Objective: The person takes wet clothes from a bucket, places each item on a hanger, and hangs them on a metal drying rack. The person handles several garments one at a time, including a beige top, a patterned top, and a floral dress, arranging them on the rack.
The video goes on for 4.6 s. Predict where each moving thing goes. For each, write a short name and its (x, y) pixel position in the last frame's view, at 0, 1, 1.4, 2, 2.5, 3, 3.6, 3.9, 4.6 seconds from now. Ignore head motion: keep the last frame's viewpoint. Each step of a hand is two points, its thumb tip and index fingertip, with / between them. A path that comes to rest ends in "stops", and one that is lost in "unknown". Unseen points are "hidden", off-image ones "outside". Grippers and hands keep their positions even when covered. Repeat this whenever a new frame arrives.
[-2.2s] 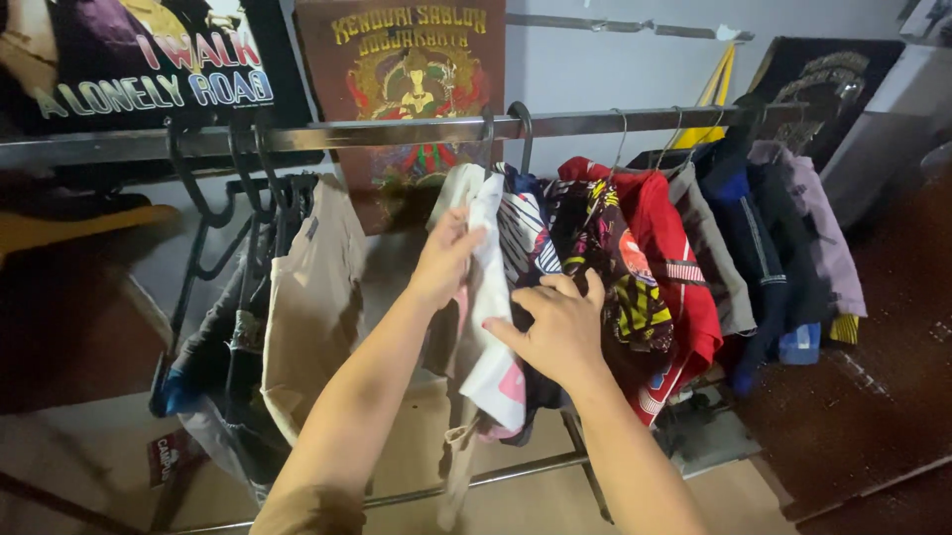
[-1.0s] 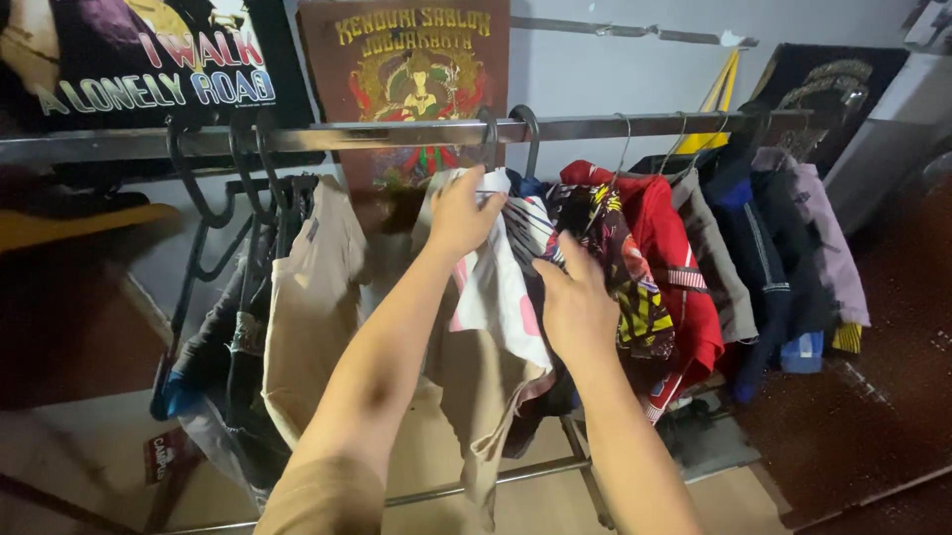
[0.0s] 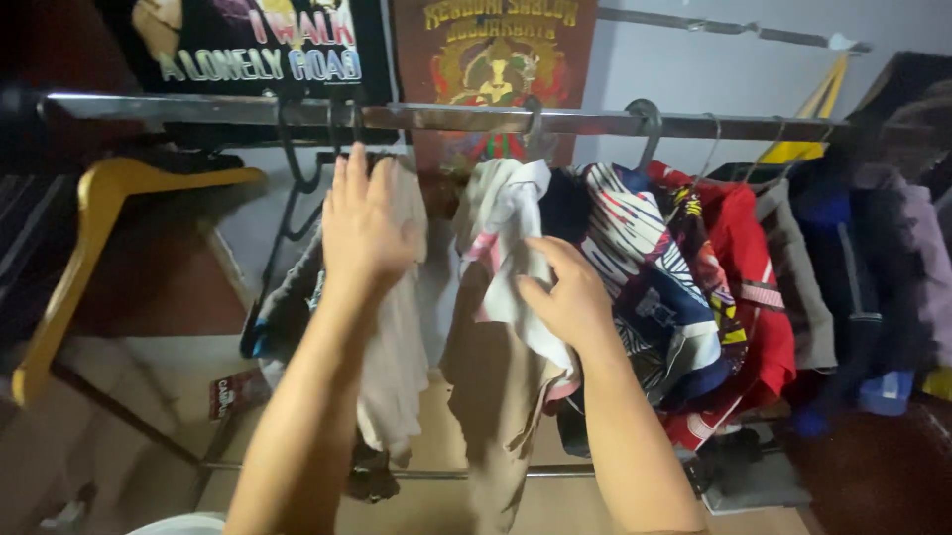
white garment with pink spots on a hanger: (516, 267) (557, 262) (561, 268) (561, 268) (561, 268) (561, 268) (561, 268) (561, 268) hidden
beige top on a hanger: (394, 320) (460, 329) (471, 335) (485, 335) (476, 328) (475, 320) (457, 430) stops
black printed garment on a hanger: (341, 300) (341, 300) (352, 338) (388, 354) (428, 368) stops
grey garment with blue trim on a hanger: (290, 312) (290, 312) (284, 317) (276, 323) (329, 358) (358, 357) (367, 342) stops
left hand: (413, 227)/(390, 164) (490, 254)/(474, 196) (350, 254)/(342, 198) (388, 252)/(366, 201) (329, 293)/(309, 227) (358, 320)/(332, 260) (334, 445)/(334, 423) outside/(259, 522) outside
right hand: (523, 282)/(527, 240) (583, 277)/(566, 242) (466, 300)/(472, 254) (485, 296)/(464, 266) (497, 293)/(475, 272) (461, 315)/(460, 285) (379, 423)/(371, 401) (326, 496)/(308, 476) outside

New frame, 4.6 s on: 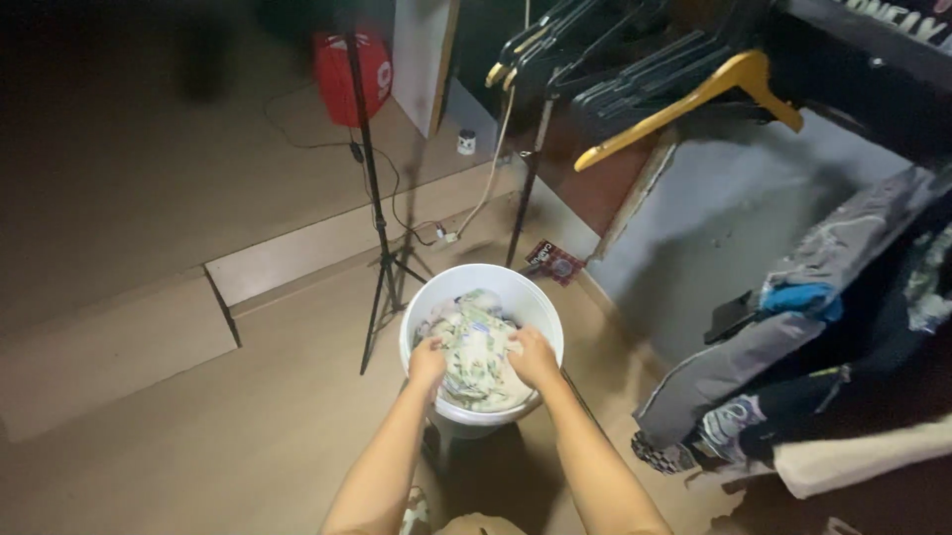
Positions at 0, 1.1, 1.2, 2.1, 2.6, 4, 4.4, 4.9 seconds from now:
cream tropical-print shorts: (479, 354) (469, 328) (482, 302) (512, 249) (498, 301) (482, 250) (495, 255) (494, 257)
left hand: (441, 353)/(445, 340) (436, 361)/(447, 351) (449, 351)/(450, 346) (519, 291)/(517, 279) (503, 271)/(501, 276) (426, 195)/(436, 197) (427, 238)/(448, 211) (425, 236)/(449, 208)
right hand: (509, 352)/(507, 337) (497, 317)/(496, 313) (528, 283)/(525, 284) (557, 233)/(555, 236) (519, 294)/(516, 280) (595, 244)/(571, 243) (597, 272)/(575, 254) (587, 268)/(575, 246)

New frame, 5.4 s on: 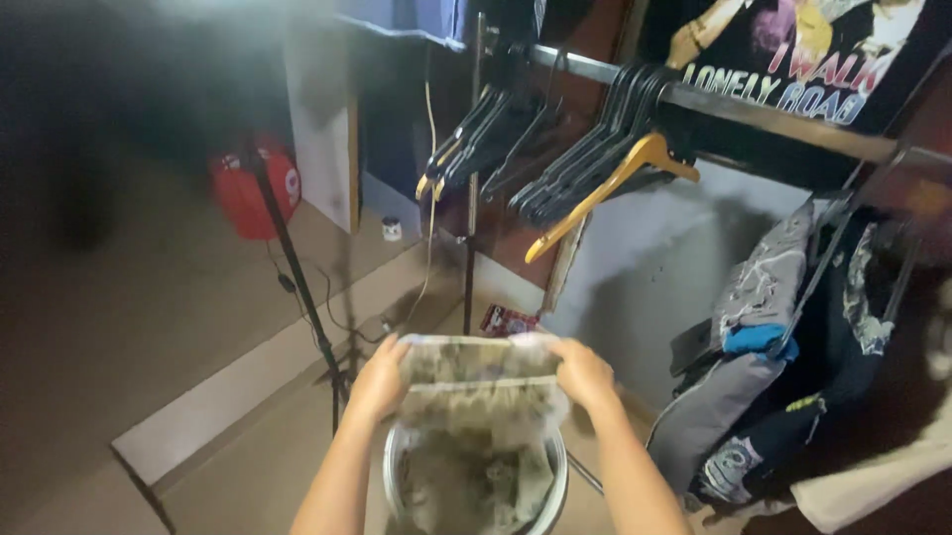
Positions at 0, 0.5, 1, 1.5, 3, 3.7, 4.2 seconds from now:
cream tropical-print shorts: (479, 389) (472, 377) (459, 384) (464, 389) (474, 410) (495, 419) (479, 413)
black plastic hanger: (524, 141) (524, 141) (517, 125) (510, 113) (515, 298) (580, 349) (610, 362)
left hand: (402, 385)/(413, 344) (455, 331)/(461, 296) (410, 348)/(409, 313) (410, 359)/(410, 322) (492, 394)/(496, 366) (446, 369)/(450, 343) (441, 353)/(443, 318)
right hand: (568, 365)/(545, 351) (487, 218)/(497, 208) (501, 181)/(496, 178) (486, 171)/(492, 164) (495, 334)/(499, 318) (551, 358)/(554, 353) (567, 355)/(571, 380)

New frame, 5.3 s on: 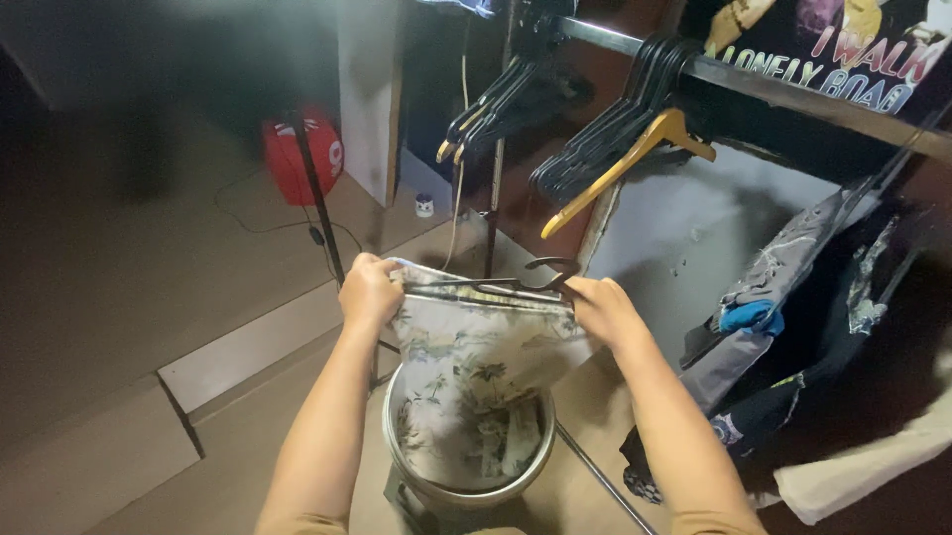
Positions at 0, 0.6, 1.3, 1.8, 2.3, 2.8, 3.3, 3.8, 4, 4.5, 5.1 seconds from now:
cream tropical-print shorts: (479, 349) (493, 321) (480, 352) (459, 365) (368, 303) (377, 325) (465, 316) (547, 303) (585, 346) (645, 399) (669, 308)
black plastic hanger: (498, 285) (515, 242) (480, 285) (439, 306) (360, 299) (378, 256) (485, 272) (606, 250) (640, 284) (677, 279) (759, 174)
left hand: (394, 284)/(403, 269) (428, 269)/(431, 256) (396, 315)/(400, 301) (356, 355)/(367, 351) (272, 350)/(293, 350) (277, 277)/(287, 259) (373, 257)/(358, 245) (476, 286)/(443, 248) (501, 306)/(466, 261) (553, 351)/(549, 328) (546, 331)/(542, 309)
right hand: (572, 291)/(559, 296) (581, 245)/(568, 222) (612, 267)/(603, 241) (543, 304)/(532, 308) (467, 308)/(463, 301) (485, 273)/(478, 268) (569, 323)/(563, 314) (667, 342)/(666, 319) (709, 373)/(709, 352) (737, 380)/(745, 347) (743, 246)/(772, 212)

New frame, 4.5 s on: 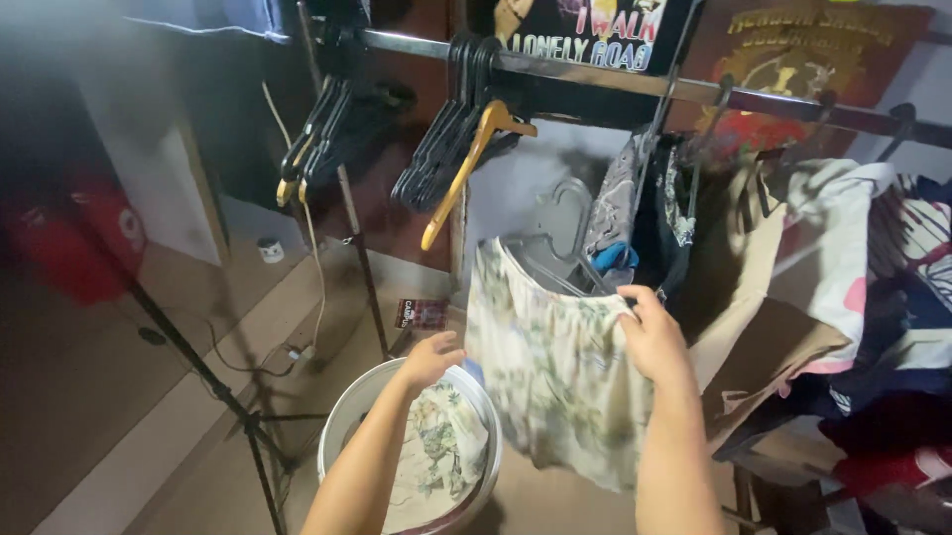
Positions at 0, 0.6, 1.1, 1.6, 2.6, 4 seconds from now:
cream tropical-print shorts: (562, 364) (552, 281) (568, 271) (524, 254) stops
black plastic hanger: (553, 256) (580, 148) (588, 143) (580, 150) stops
cream tropical-print top: (449, 438) (449, 438) (449, 438) (454, 444) (425, 374) (416, 403)
left hand: (468, 355)/(455, 335) (458, 342)/(444, 322) (449, 356)/(437, 338) (426, 393)/(418, 383) (385, 348)/(373, 328) (398, 354)/(407, 358)
right hand: (623, 319)/(619, 290) (588, 209)/(597, 175) (587, 195)/(598, 164) (501, 299)/(512, 274) (443, 325)/(431, 316) (426, 353)/(420, 351)

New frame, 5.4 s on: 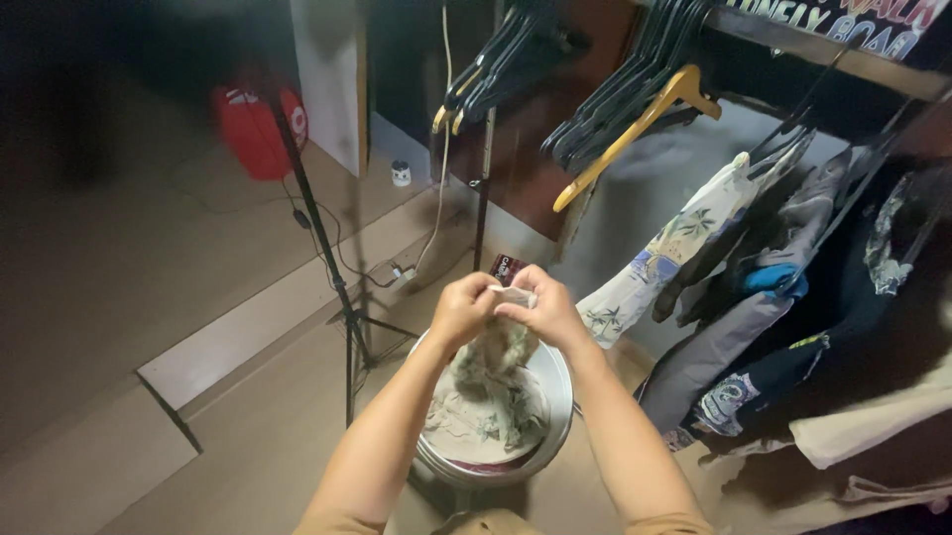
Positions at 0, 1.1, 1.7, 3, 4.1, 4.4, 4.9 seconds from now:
cream tropical-print top: (503, 334) (525, 333) (514, 316) (393, 251) (299, 247) (312, 337) (313, 328)
left hand: (494, 293)/(502, 288) (498, 353)/(493, 319) (384, 303)/(386, 295) (252, 209)/(248, 187) (168, 326)/(152, 314) (134, 352)/(127, 344) (136, 268)/(127, 249)
right hand: (509, 307)/(516, 292) (547, 268)/(535, 258) (612, 275)/(608, 263) (536, 228)/(520, 204) (442, 238)/(446, 226) (459, 253)/(447, 248) (471, 254)/(461, 242)

